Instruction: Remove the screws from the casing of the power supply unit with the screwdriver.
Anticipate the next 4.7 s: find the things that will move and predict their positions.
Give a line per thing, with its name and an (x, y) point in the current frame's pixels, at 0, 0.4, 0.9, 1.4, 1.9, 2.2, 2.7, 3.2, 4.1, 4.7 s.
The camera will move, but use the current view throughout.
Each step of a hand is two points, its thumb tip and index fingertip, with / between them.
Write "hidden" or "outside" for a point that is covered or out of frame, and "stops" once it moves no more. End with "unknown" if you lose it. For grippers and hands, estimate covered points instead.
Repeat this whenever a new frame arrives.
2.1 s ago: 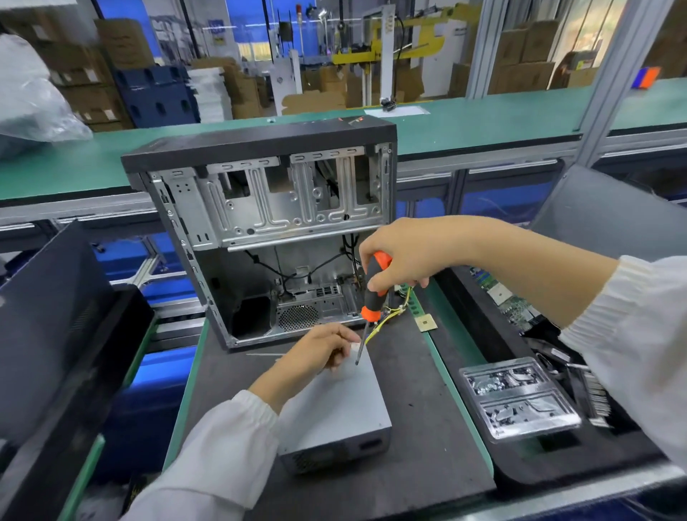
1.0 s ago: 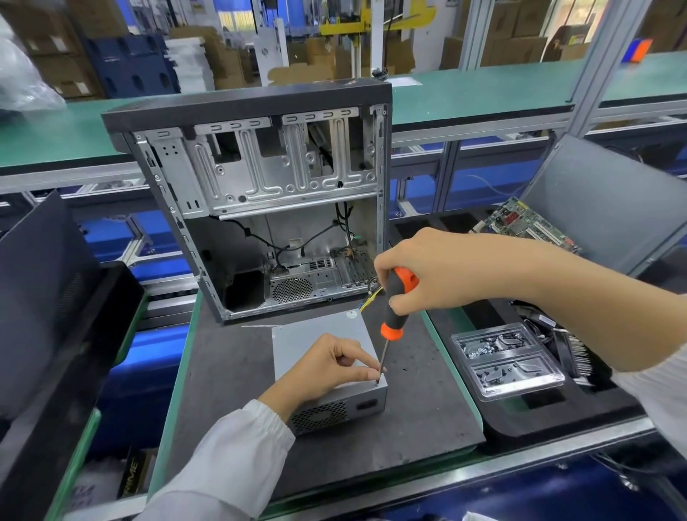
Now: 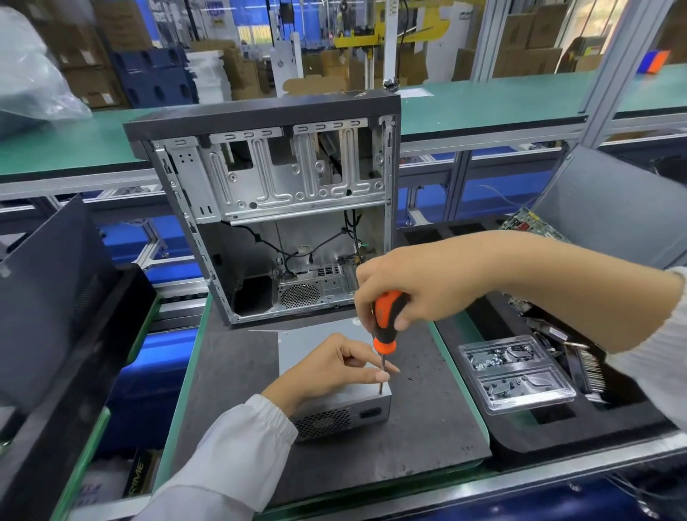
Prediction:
left hand: (390, 372)/(396, 370) (393, 367)/(388, 377) (397, 356)/(401, 369) (401, 350)/(400, 360) (400, 354)/(398, 366) (397, 345)/(397, 368) stops
right hand: (387, 330)/(365, 327) (358, 305)/(375, 297) (351, 303)/(393, 290) (366, 301)/(386, 291) (390, 315)/(365, 310) (337, 299)/(363, 282) (356, 299)/(372, 280) (374, 312)/(355, 298) (355, 337)/(340, 285) (358, 308)/(383, 295)

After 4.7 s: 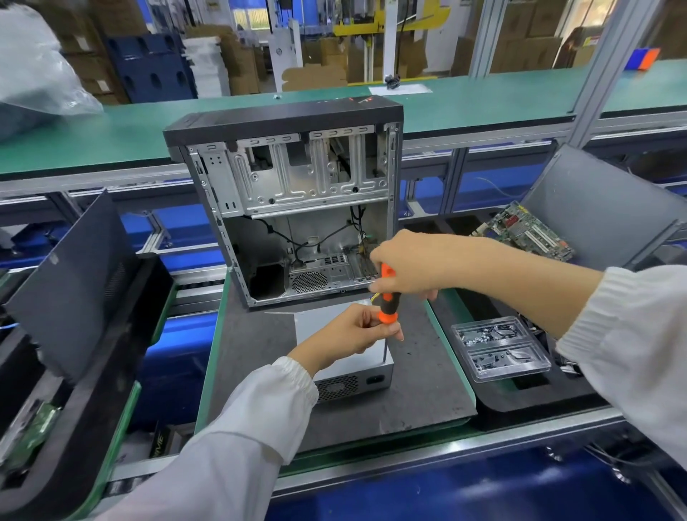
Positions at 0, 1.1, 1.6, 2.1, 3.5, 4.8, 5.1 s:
orange and black screwdriver: (389, 309) (383, 283) (319, 312) (312, 323) (309, 328) (296, 323) (294, 325)
left hand: (400, 323)/(400, 339) (368, 339)/(369, 353) (283, 349)/(294, 349) (309, 367)/(296, 377) (308, 372)/(298, 379) (309, 337)/(313, 343) (311, 337)/(318, 344)
right hand: (369, 288)/(389, 278) (377, 259)/(387, 258) (312, 290)/(324, 289) (302, 302)/(313, 299) (295, 308)/(316, 298) (253, 301)/(302, 280) (259, 316)/(272, 288)

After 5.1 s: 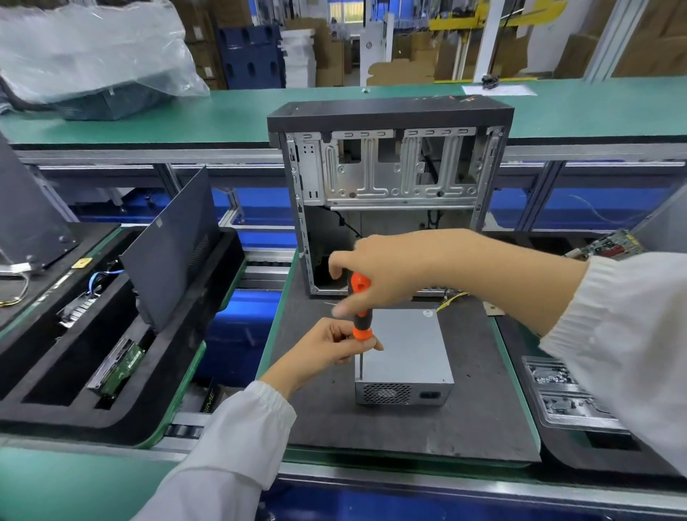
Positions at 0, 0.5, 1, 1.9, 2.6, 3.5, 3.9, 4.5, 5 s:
orange and black screwdriver: (362, 324) (374, 327) (371, 329) (368, 323) (370, 322) (371, 325) (374, 325) (371, 295) (376, 314)
left hand: (376, 339)/(380, 347) (384, 340)/(386, 350) (381, 342)/(384, 352) (378, 338)/(381, 346) (380, 339)/(381, 347) (377, 340)/(381, 346) (378, 344)/(382, 340) (333, 329)/(346, 356) (286, 378)/(299, 374)
right hand: (334, 310)/(347, 283) (335, 295)/(382, 289) (355, 304)/(369, 296) (369, 314)/(344, 284) (352, 292)/(373, 284) (369, 310)/(354, 295) (357, 302)/(376, 295) (367, 261)/(384, 267) (393, 295)/(395, 307)

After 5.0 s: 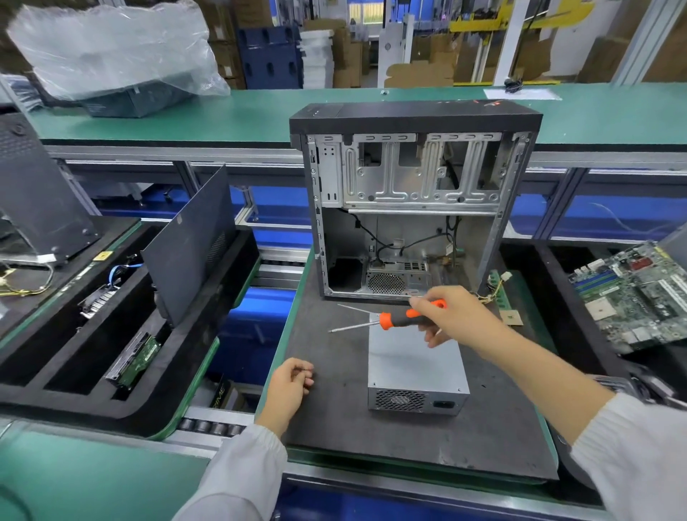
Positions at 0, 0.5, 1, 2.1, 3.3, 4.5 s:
orange and black screwdriver: (393, 319) (382, 335) (378, 345) (465, 332) (488, 288) (442, 262)
grey power supply unit: (416, 365) (416, 365) (416, 365) (415, 360) (440, 358) (438, 354)
left hand: (298, 379)/(312, 375) (306, 383)/(318, 365) (309, 383)/(318, 363) (395, 392)/(374, 339) (413, 315)/(401, 327) (397, 313)/(413, 325)
right hand: (411, 301)/(413, 313) (405, 326)/(402, 334) (398, 337)/(396, 343) (466, 356)/(469, 340) (485, 305)/(483, 312) (439, 223)/(478, 249)

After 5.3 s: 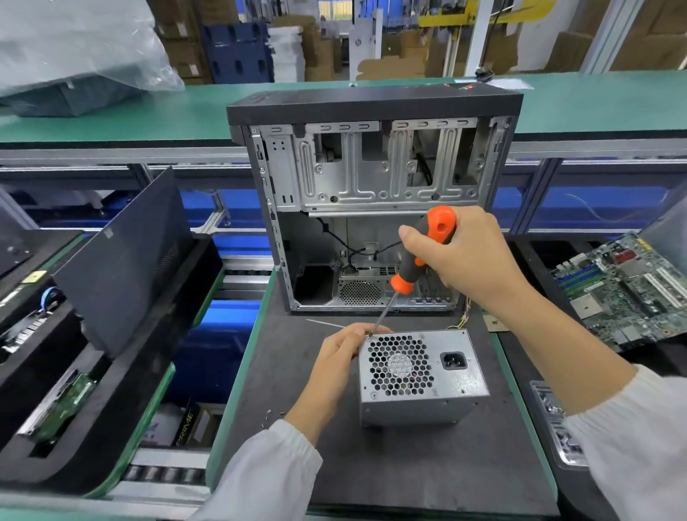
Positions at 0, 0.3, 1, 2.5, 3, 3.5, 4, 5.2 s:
orange and black screwdriver: (407, 274) (405, 277) (369, 273) (356, 261) (352, 267) (358, 267) (370, 263) (371, 261)
left hand: (363, 333)/(390, 332) (360, 331)/(386, 330) (354, 338)/(383, 328) (364, 287)/(379, 288) (370, 283)/(381, 276) (371, 284)/(380, 281) (376, 281)/(383, 277) (378, 299)/(381, 285)
right hand: (400, 225)/(443, 252) (398, 227)/(430, 260) (338, 244)/(388, 241) (342, 246)/(328, 232) (350, 241)/(330, 246) (335, 235)/(363, 227) (327, 228)/(392, 222) (346, 227)/(373, 225)

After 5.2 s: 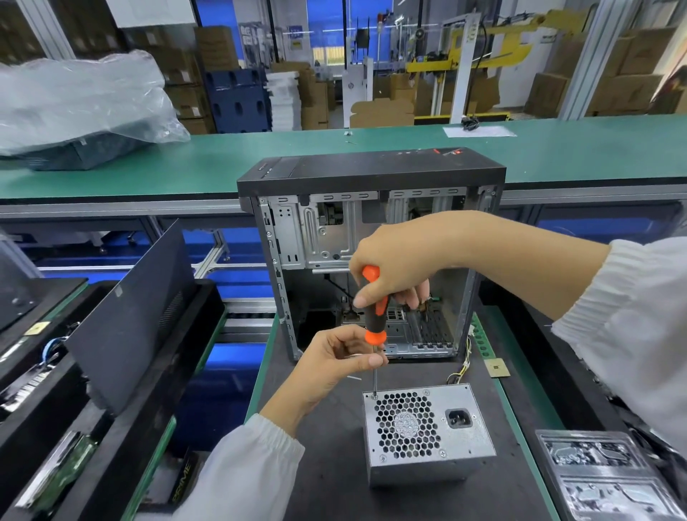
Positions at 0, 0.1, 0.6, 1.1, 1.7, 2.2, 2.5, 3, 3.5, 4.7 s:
orange and black screwdriver: (375, 325) (377, 325) (375, 320) (384, 312) (427, 290) (455, 321) (455, 328) (454, 326) (454, 341) (440, 332)
left hand: (382, 360)/(384, 345) (379, 379)/(383, 362) (379, 394)/(378, 390) (376, 387)/(368, 386) (360, 345)/(382, 341) (426, 377)/(423, 390) (429, 378)/(425, 390) (427, 378)/(427, 389) (427, 377)/(422, 390) (442, 356)/(455, 355)
right hand: (351, 298)/(376, 293) (369, 300)/(366, 292) (375, 295)/(362, 292) (389, 284)/(367, 283) (409, 260)/(411, 259) (439, 286)/(446, 286) (438, 294)/(444, 293) (437, 294)/(443, 292) (411, 304)/(467, 301) (458, 308)/(433, 322)

